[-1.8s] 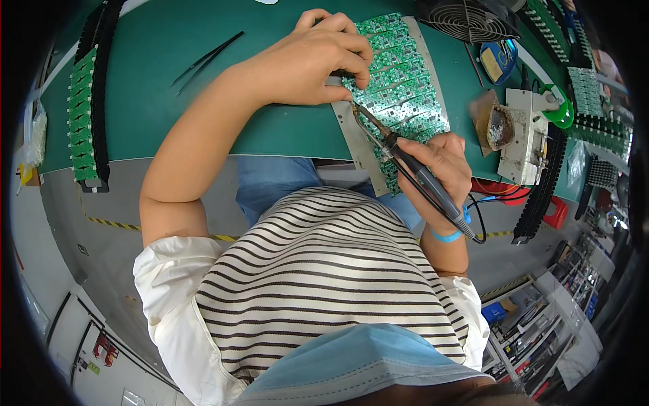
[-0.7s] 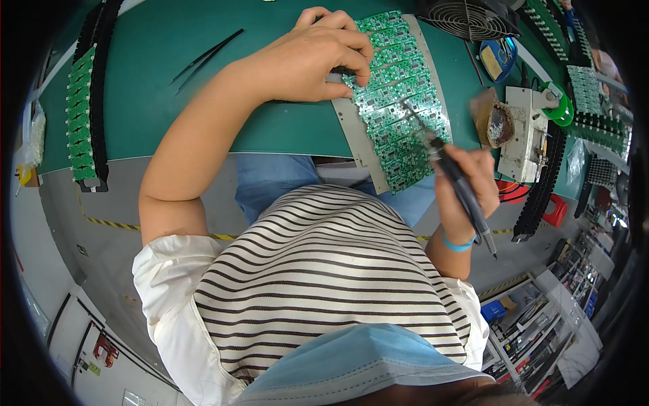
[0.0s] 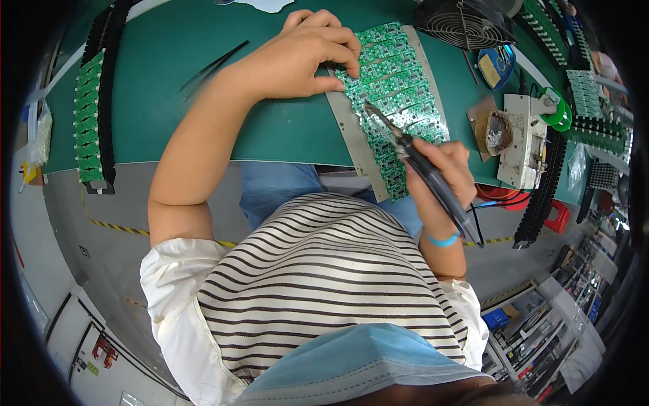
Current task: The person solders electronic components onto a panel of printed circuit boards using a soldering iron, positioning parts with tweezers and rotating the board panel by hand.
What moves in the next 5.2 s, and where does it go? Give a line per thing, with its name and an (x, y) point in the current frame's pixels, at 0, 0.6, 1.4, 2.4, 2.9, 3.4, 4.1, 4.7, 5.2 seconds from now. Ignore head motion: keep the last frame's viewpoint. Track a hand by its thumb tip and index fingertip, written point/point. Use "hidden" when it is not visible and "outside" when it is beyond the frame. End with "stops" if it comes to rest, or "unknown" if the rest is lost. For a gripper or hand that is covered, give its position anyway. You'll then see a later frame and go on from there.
black soldering iron: (424, 173) (413, 163) (420, 157) (476, 193) (409, 167) (412, 166) (486, 190) (405, 175) (414, 178)
right hand: (405, 170)/(416, 140) (392, 161)/(391, 128) (395, 159)/(391, 125) (454, 172)/(477, 153) (388, 165)/(389, 132) (392, 163)/(393, 130) (475, 174)/(498, 164) (387, 169)/(388, 138) (389, 173)/(393, 143)

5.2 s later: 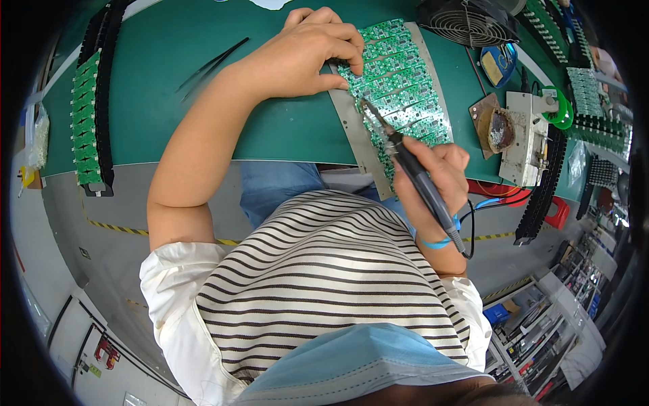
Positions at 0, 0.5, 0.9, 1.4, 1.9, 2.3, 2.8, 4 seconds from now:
black soldering iron: (418, 177) (407, 173) (408, 173) (496, 183) (420, 150) (415, 140) stops
left hand: (337, 82)/(351, 71) (337, 81)/(351, 70) (337, 81)/(351, 70) (336, 77)/(350, 67) (326, 64)/(335, 55) (330, 68)/(338, 59) (330, 68)/(337, 59) unknown
right hand: (392, 171)/(397, 141) (386, 165)/(392, 135) (386, 167)/(390, 136) (485, 170)/(503, 158) (398, 147)/(403, 113) (389, 140)/(393, 107) (398, 142)/(388, 107) (392, 145)/(386, 110)

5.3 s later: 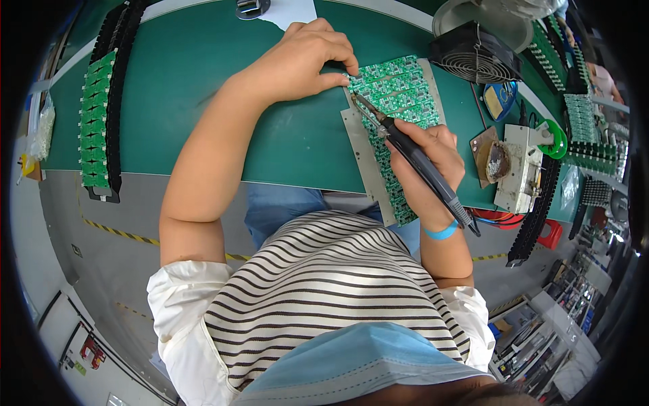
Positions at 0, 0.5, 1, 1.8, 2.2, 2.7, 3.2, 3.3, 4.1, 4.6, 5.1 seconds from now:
black soldering iron: (416, 160) (415, 159) (418, 156) (422, 159) (463, 184) (494, 201) (422, 152) (415, 144) (411, 138) (411, 142) (412, 145)
right hand: (391, 158)/(395, 124) (393, 154)/(393, 123) (394, 155)/(391, 118) (396, 152)/(388, 120) (444, 172)/(454, 140) (487, 194)/(501, 180) (399, 149)/(401, 113) (389, 142)/(389, 107) (386, 139)/(382, 104) stops

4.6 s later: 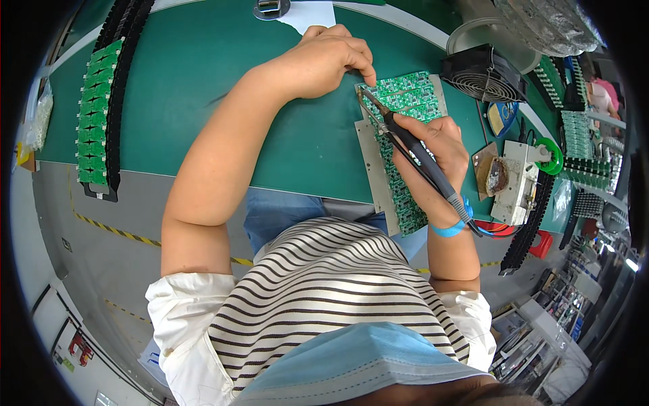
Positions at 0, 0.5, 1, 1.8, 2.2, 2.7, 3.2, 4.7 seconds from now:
black soldering iron: (422, 156) (423, 160) (441, 180) (490, 239) (486, 247) (477, 253) (469, 258) (471, 257)
left hand: (343, 70)/(361, 83) (339, 70)/(361, 83) (339, 66)/(361, 82) outside/(405, 386) (360, 390)/(366, 381) (393, 362)/(401, 357) (421, 214)/(437, 210) (415, 205)/(441, 199)
right hand: (397, 154)/(394, 119) (399, 155)/(393, 121) (423, 176)/(430, 147) (485, 221)/(501, 211) (480, 241)/(497, 229) (460, 231)/(476, 221) (457, 251)/(470, 237) (461, 244)/(466, 235)

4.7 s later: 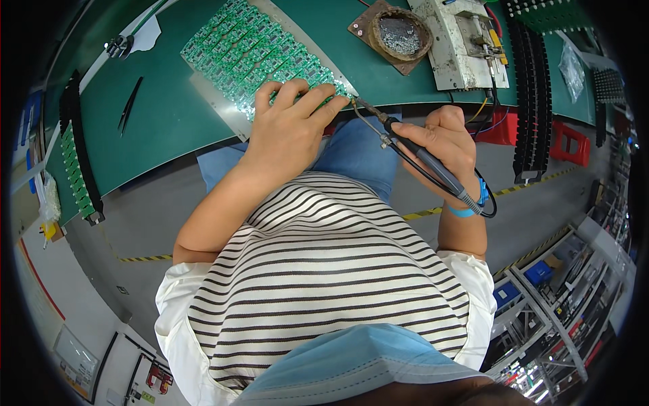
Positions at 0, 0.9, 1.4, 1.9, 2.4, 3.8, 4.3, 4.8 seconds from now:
black soldering iron: (424, 157) (432, 157) (426, 137) (414, 140) (416, 141) (407, 126) stops
right hand: (401, 143)/(393, 127) (405, 142)/(400, 122) (408, 127)/(409, 95) (392, 132)/(385, 110) (393, 127)/(383, 110) (385, 119)/(375, 94) (382, 114)/(370, 93) (384, 113)/(371, 93)

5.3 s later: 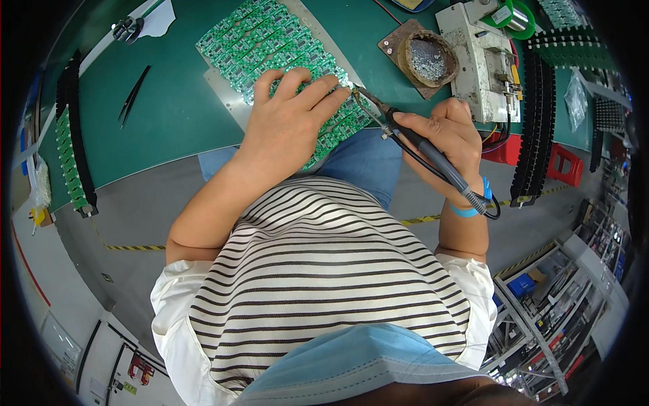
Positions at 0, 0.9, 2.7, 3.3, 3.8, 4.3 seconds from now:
black soldering iron: (429, 151) (462, 142) (420, 134) (460, 138) (419, 138) (424, 139)
right hand: (405, 135)/(396, 115) (436, 126)/(446, 102) (395, 127)/(387, 100) (436, 130)/(445, 101) (395, 130)/(388, 100) (400, 128)/(394, 99)

